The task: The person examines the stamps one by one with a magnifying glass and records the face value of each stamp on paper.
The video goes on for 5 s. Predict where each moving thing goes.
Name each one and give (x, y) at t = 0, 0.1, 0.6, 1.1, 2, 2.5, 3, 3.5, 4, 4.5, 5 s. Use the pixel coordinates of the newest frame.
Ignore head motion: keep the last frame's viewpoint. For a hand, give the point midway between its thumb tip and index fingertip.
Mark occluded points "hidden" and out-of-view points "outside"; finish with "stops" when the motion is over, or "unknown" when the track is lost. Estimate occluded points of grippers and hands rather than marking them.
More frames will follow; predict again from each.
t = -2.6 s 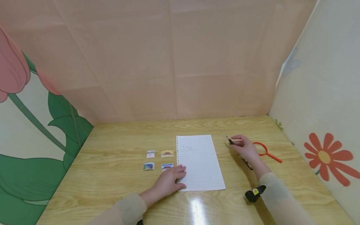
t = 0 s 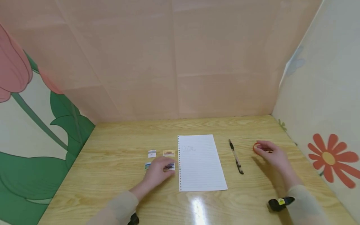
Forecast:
red magnifying glass: (267, 153) (267, 153) (267, 153) (267, 153) (269, 153) (270, 154) (260, 151) (225, 153) (195, 159) (178, 163) (176, 165)
left hand: (182, 167) (179, 166) (174, 167) (173, 168) (173, 167) (173, 168) (172, 167) stops
right hand: (263, 145) (268, 146) (280, 150) (279, 154) (278, 156) (278, 157) (269, 153) (235, 154) (204, 160) (187, 163) (185, 165)

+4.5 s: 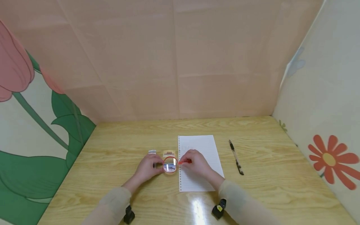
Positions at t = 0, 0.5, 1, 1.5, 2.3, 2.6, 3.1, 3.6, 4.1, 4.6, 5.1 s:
red magnifying glass: (178, 163) (176, 165) (176, 165) (176, 165) (200, 161) (220, 156) (250, 151) (263, 152) (268, 153) stops
right hand: (187, 163) (185, 165) (185, 166) (185, 166) (209, 162) (229, 158) (259, 153) (272, 154) (277, 155) (277, 156) (273, 150)

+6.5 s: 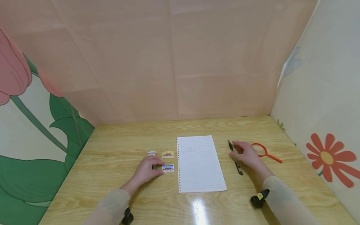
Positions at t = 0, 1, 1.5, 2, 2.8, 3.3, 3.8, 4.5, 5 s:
black pen: (235, 157) (236, 158) (237, 158) (238, 158) (231, 159) (230, 153) (227, 144) (220, 142) (217, 142)
right hand: (238, 147) (237, 149) (237, 150) (238, 148) (231, 150) (226, 146) (221, 142) (213, 144) (212, 145)

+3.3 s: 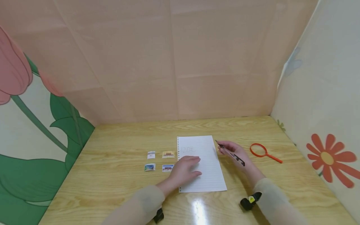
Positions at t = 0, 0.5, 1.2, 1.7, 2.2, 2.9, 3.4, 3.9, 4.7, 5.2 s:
black pen: (231, 153) (228, 144) (220, 142) (217, 142) (216, 142) (215, 144) (219, 142) stops
right hand: (226, 146) (221, 142) (213, 144) (212, 145) (212, 145) (211, 149) (214, 145) stops

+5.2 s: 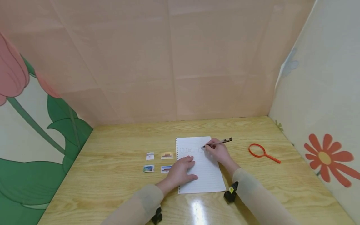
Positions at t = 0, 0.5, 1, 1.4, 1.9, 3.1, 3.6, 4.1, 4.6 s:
black pen: (217, 143) (216, 143) (220, 142) (219, 145) (222, 144) (225, 142) (223, 142) (225, 142) (227, 143)
right hand: (213, 146) (213, 146) (216, 145) (216, 149) (219, 147) (220, 145) (220, 145) (221, 145) (222, 146)

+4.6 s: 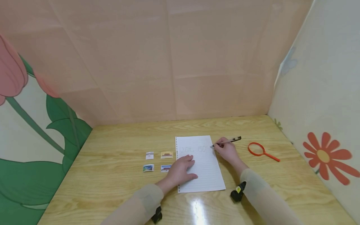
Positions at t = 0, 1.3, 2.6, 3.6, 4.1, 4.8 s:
black pen: (226, 142) (226, 144) (224, 144) (243, 147) (243, 153) (242, 156)
right hand: (222, 145) (223, 148) (219, 149) (235, 146) (241, 145) (242, 144)

